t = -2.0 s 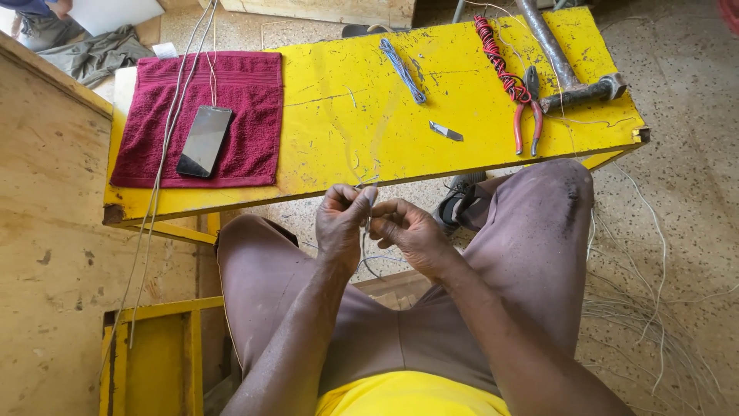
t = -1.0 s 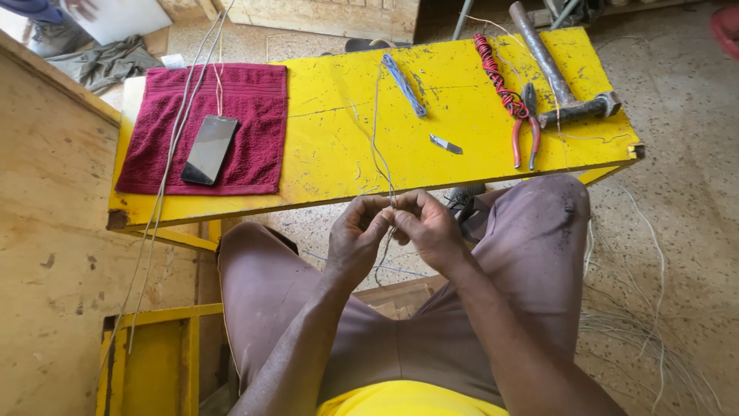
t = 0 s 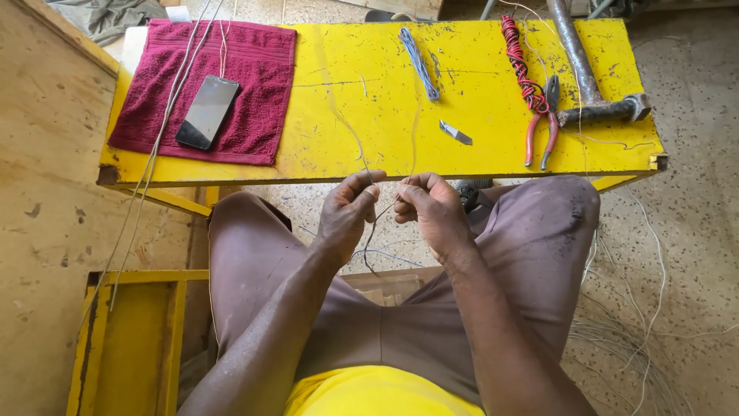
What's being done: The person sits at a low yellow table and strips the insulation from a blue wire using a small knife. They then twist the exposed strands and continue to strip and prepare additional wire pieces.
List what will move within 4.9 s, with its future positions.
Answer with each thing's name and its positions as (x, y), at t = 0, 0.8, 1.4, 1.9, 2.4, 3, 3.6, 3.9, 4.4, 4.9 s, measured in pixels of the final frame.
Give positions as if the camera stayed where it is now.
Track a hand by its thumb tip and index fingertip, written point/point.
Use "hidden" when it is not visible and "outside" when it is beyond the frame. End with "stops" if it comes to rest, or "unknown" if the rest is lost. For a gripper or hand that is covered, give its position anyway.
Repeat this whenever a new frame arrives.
single thin blue wire: (410, 179) (415, 172) (407, 178) (394, 191) (416, 167) (461, 171) (420, 183) (444, 168) (534, 58) (505, 99)
single thin brown wire: (367, 173) (399, 174) (405, 180) (384, 175) (428, 156) (435, 176) (403, 194) (371, 175) (337, 165) (343, 166)
left hand: (378, 192)/(384, 176) (389, 201)/(399, 213) (398, 211)/(405, 221) (396, 213)/(396, 214) (412, 248)/(414, 259) (395, 222)/(405, 218) (393, 222)/(393, 217) (360, 193)/(361, 185) (329, 188)/(336, 178) (338, 189)/(343, 178)
right hand: (401, 188)/(402, 187) (399, 182)/(407, 174) (398, 186)/(407, 178) (398, 189)/(397, 182) (424, 178)/(426, 168) (449, 173)/(463, 155) (419, 186)/(414, 166) (447, 176)/(441, 158) (539, 47)/(536, 41) (510, 101)/(514, 90)

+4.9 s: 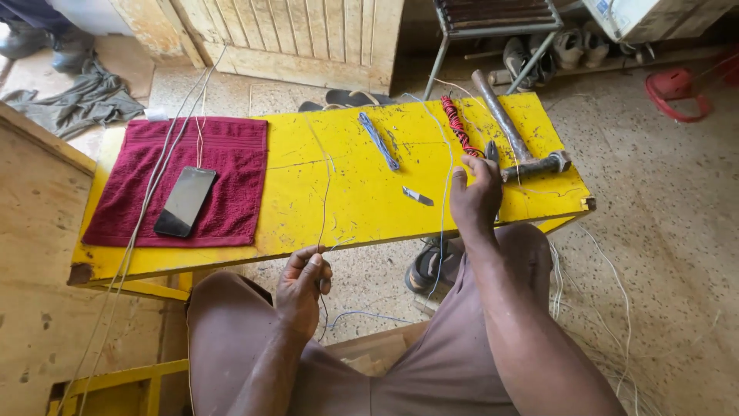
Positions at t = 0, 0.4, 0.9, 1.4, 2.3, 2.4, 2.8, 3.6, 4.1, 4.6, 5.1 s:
single thin brown wire: (320, 237) (366, 241) (427, 228) (390, 229) (319, 194) (317, 195) (315, 209) (415, 147) (439, 142) (458, 161) (311, 198)
left hand: (316, 259)/(320, 248) (355, 272)/(364, 259) (384, 343)/(399, 356) (350, 300)/(347, 312) (308, 131)/(316, 135) (304, 130)/(312, 133) (297, 126)/(306, 127) (367, 167)/(387, 182) (335, 167)/(354, 164) (327, 151)/(343, 176) (274, 110)/(291, 103)
right hand: (458, 167)/(460, 158) (377, 206)/(360, 211) (449, 138)/(437, 134) (371, 171)/(364, 172) (325, 218)/(329, 223) (324, 226)/(328, 229) (323, 243)/(329, 244) (459, 70)/(456, 72) (524, 104)/(518, 114) (501, 77)/(488, 103) (309, 191)/(314, 202)

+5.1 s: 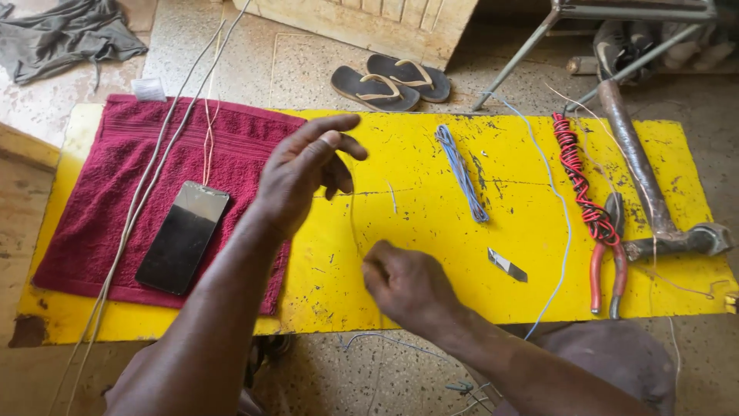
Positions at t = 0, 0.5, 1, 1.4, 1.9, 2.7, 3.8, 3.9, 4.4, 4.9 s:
small knife blade: (507, 265) (507, 265) (498, 259) (483, 252) (433, 224) (425, 186) hidden hidden (404, 218) (432, 233)
single thin brown wire: (365, 266) (359, 280) (338, 278) (330, 290) (331, 314) (356, 280) (416, 207) (420, 210) (401, 203) (443, 203)
left hand: (331, 136)/(356, 121) (355, 159)/(364, 163) (382, 191)/(377, 183) (378, 196)/(373, 198) (384, 216)/(387, 212) (382, 219)/(388, 218) (416, 209)/(415, 211) (415, 210)/(414, 214) (402, 199)/(399, 221) (432, 217)/(430, 233)
right hand: (365, 257)/(368, 269) (367, 339)/(388, 344) (494, 266)/(501, 252) (491, 253)/(487, 254) (436, 214)/(428, 190) (433, 193)/(424, 196) (426, 200)/(422, 206) (425, 201)/(421, 206) (416, 219)/(416, 197) (446, 194)/(442, 216)

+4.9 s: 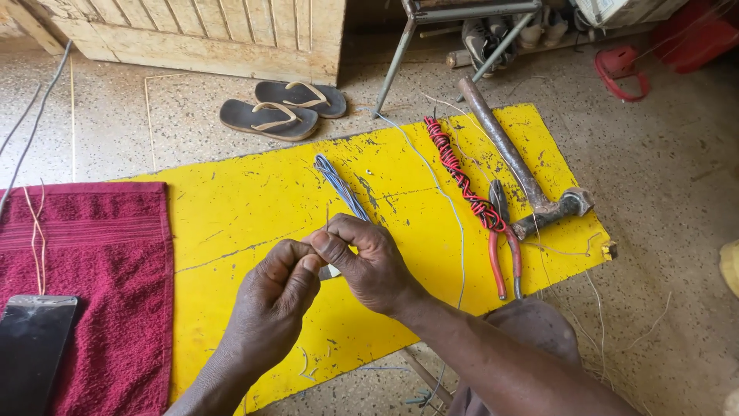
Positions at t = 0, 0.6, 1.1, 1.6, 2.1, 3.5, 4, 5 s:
small knife blade: (329, 272) (342, 269) (329, 274) (326, 266) (317, 278) hidden (302, 276) (302, 276)
single thin brown wire: (323, 243) (345, 248) (348, 255) (284, 265) (281, 270) (278, 337) (270, 351) (338, 332)
left hand: (318, 259)/(320, 276) (344, 270)/(345, 285) (331, 283)/(341, 301) (279, 268)/(284, 258) (274, 273)/(282, 265) (262, 242)/(275, 247) (236, 230)/(256, 226) (257, 263)/(270, 242)
right hand: (319, 237)/(325, 257) (347, 201)/(337, 213) (372, 178)/(357, 179) (344, 267)/(343, 257) (332, 277)/(333, 268) (284, 300)/(290, 298) (288, 322)/(291, 321) (302, 268)/(299, 275)

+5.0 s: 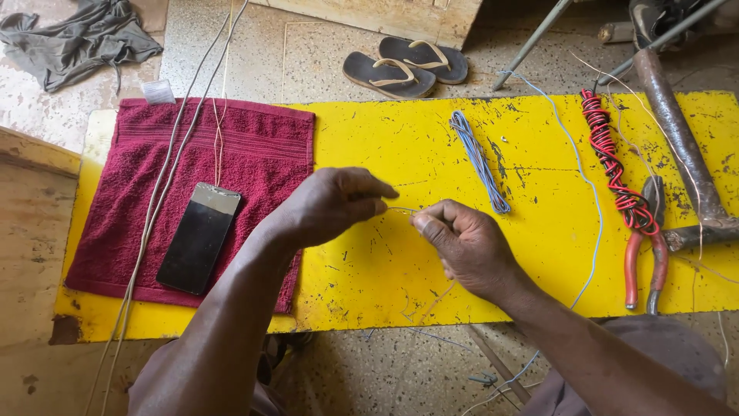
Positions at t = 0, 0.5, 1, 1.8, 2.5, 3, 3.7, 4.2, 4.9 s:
single thin brown wire: (445, 289) (450, 291) (450, 288) (451, 269) (443, 276) (445, 284) (456, 290) (440, 287) (433, 276)
left hand: (383, 205)/(397, 188) (394, 207)/(402, 198) (400, 195)/(403, 179) (363, 150)/(371, 146) (410, 186)/(408, 185) (416, 199)/(415, 194) (387, 192)/(386, 193) (415, 195)/(412, 196) (410, 204)/(415, 199)
right hand: (422, 220)/(415, 227) (429, 216)/(425, 222) (425, 218)/(423, 225) (444, 205)/(442, 223) (431, 214)/(433, 224) (430, 213)/(430, 228) (436, 214)/(442, 232) (429, 211)/(434, 230) (448, 196)/(436, 193)

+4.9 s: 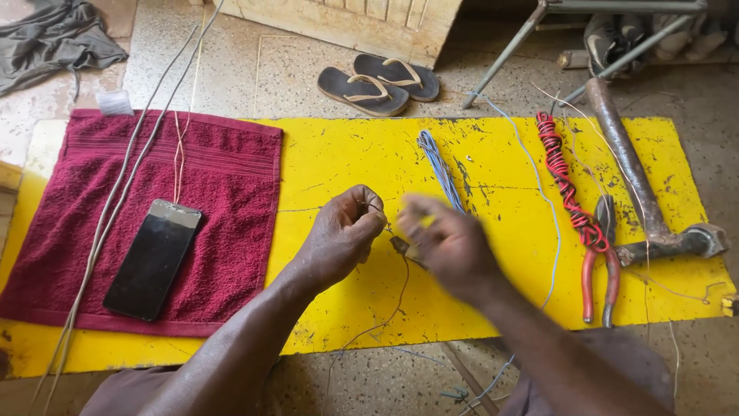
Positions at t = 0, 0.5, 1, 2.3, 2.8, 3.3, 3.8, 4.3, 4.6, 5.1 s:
single thin brown wire: (402, 295) (392, 301) (385, 285) (407, 298) (425, 308) (424, 313) (422, 302) (414, 288) (423, 295) (379, 322)
left hand: (379, 222)/(384, 217) (375, 232)/(376, 235) (366, 222)/(369, 222) (386, 218)/(389, 218) (391, 225)/(390, 227) (379, 230)/(382, 230) (369, 192)/(373, 196) (377, 200)/(393, 193) (363, 188)/(379, 201) (385, 268)/(374, 268)
right hand: (415, 215)/(405, 212) (377, 245)/(388, 263) (443, 223)/(422, 215) (390, 234)/(387, 233) (396, 241)/(392, 236) (396, 241)/(395, 239) (397, 229)/(398, 232) (404, 218)/(394, 223) (398, 219)/(378, 224) (396, 266)/(420, 278)

